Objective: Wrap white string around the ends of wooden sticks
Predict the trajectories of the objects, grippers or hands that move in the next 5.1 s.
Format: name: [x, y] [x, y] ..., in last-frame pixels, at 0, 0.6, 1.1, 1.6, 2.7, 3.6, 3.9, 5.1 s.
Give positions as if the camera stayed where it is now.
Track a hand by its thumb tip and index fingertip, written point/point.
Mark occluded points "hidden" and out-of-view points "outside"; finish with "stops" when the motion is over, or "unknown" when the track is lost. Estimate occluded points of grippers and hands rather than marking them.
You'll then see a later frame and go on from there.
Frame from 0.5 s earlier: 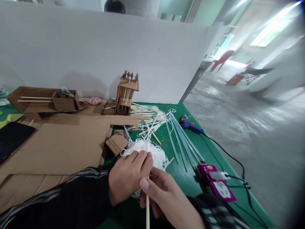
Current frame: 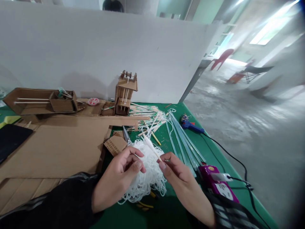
wooden stick wrapped with white string: [160, 159] [158, 155] [151, 158] [150, 162] [145, 162] [149, 161] stops
left hand: [143, 160]/[143, 159] [134, 163]/[139, 168] [139, 155]/[141, 159] [140, 155]/[142, 156] [140, 159]/[142, 160] stops
right hand: [160, 162]/[161, 169] [156, 156]/[162, 158] [152, 158]/[153, 163] [149, 164]/[151, 167] [149, 164]/[148, 166] [154, 163]/[152, 166] stops

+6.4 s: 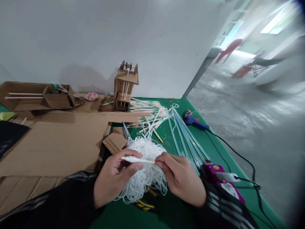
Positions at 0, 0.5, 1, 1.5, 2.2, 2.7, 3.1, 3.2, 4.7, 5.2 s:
wooden stick wrapped with white string: [152, 162] [153, 163] [152, 163] [152, 163] [160, 137] [145, 130] [143, 130] [146, 134] [140, 131] [135, 131]
tangled bundle of white string: [142, 170] [142, 170] [142, 170] [142, 170] [142, 170] [140, 165] [140, 166] [140, 166] [142, 168] [144, 168]
left hand: [141, 163]/[140, 158] [140, 162]/[139, 159] [141, 163]/[141, 159] [142, 164]/[140, 160] [132, 157]/[132, 155] [125, 158]/[127, 165] [126, 159]/[129, 169] [127, 161]/[129, 169] [128, 160]/[133, 169] [123, 160]/[128, 175]
right hand: [158, 163]/[156, 167] [155, 164]/[155, 165] [157, 163]/[155, 168] [158, 163]/[155, 168] [136, 184]/[135, 175] [139, 172]/[140, 172] [141, 166]/[141, 161] [141, 165]/[141, 160] [157, 159]/[151, 166] [171, 139]/[168, 142]

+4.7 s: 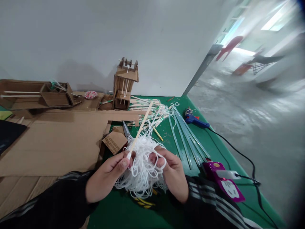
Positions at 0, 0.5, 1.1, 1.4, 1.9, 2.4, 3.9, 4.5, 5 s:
wooden stick wrapped with white string: [141, 129] [135, 129] [123, 126] [126, 123] [129, 124] [123, 123] [120, 128] [117, 137] [119, 138]
left hand: [128, 159]/[133, 168] [124, 159]/[129, 175] [119, 151]/[125, 168] [118, 151]/[124, 167] [120, 154]/[126, 168] [119, 150]/[124, 165] [128, 157]/[131, 170] [136, 170]/[137, 173] [138, 170]/[138, 176]
right hand: [158, 158]/[152, 165] [172, 137]/[169, 140] [148, 171]/[144, 167] [153, 166]/[149, 160] [143, 170]/[140, 166] [150, 172]/[148, 168] [134, 179]/[134, 178] [136, 176]/[139, 173] [137, 172]/[138, 172]

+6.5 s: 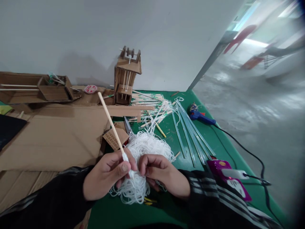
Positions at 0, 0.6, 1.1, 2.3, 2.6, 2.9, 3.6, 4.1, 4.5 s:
wooden stick wrapped with white string: [114, 131] [92, 136] [93, 136] [106, 192] [118, 190] [129, 179] [148, 164] [165, 175] [174, 179]
left hand: [131, 162]/[133, 171] [131, 163]/[136, 169] [130, 168]/[135, 175] [137, 176]/[143, 159] [137, 166]/[143, 160] [125, 168]/[117, 183] [137, 196]/[139, 189] [135, 179]/[142, 171] [140, 180]/[142, 172]
right hand: [141, 169]/[144, 174] [145, 171]/[147, 173] [145, 174]/[138, 170] [145, 169]/[147, 165] [158, 162]/[159, 159] [162, 149]/[166, 148] [161, 133]/[164, 137] [166, 131]/[167, 135] [168, 134]/[169, 138]

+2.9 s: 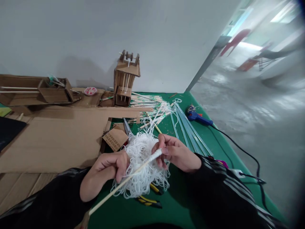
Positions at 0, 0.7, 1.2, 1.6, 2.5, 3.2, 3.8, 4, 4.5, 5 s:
wooden stick wrapped with white string: [129, 179] [147, 164] [164, 174] [172, 178] [184, 156] [184, 165] [173, 171] [166, 173] [165, 178] [165, 176]
tangled bundle of white string: [142, 165] [142, 165] [142, 165] [144, 164] [148, 162] [147, 166] stops
left hand: [125, 168]/[117, 183] [136, 195]/[138, 189] [135, 178]/[141, 170] [139, 179]/[142, 172] [140, 187]/[141, 186] [132, 174]/[144, 173] [133, 165]/[135, 166] [138, 166]/[136, 171] [136, 163]/[138, 170] [143, 167]/[144, 161]
right hand: [160, 149]/[164, 148] [160, 134]/[162, 137] [164, 131]/[165, 135] [166, 135]/[167, 138] [173, 136]/[172, 135] [175, 160]/[167, 155] [161, 167]/[158, 169] [147, 178]/[152, 172] [155, 175]/[150, 169] [153, 179]/[151, 165]

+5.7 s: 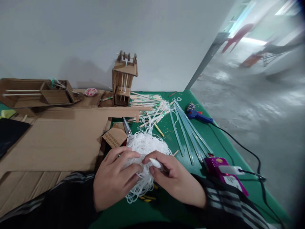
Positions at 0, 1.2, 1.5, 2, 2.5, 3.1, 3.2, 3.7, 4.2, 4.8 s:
wooden stick wrapped with white string: [163, 169] [166, 170] [168, 170] [169, 146] [171, 153] [156, 159] [158, 161] [156, 161] [157, 167] [156, 165]
tangled bundle of white string: [144, 163] [144, 161] [144, 161] [146, 165] [145, 168] [142, 170] [142, 170] [142, 170] stops
left hand: [137, 168]/[140, 171] [145, 189]/[143, 175] [138, 181]/[143, 177] [149, 193]/[148, 189] [150, 197]/[147, 200] [146, 185]/[145, 194] [146, 186]/[147, 192] [148, 213]/[142, 202] [143, 175]/[145, 193] [140, 165]/[135, 178]
right hand: [150, 167]/[145, 166] [150, 164]/[152, 170] [152, 165]/[152, 168] [160, 144]/[153, 141] [160, 124]/[156, 127] [145, 163]/[140, 159] [146, 169]/[142, 164] [143, 166]/[142, 168] [147, 175]/[147, 184] [145, 174]/[142, 178]

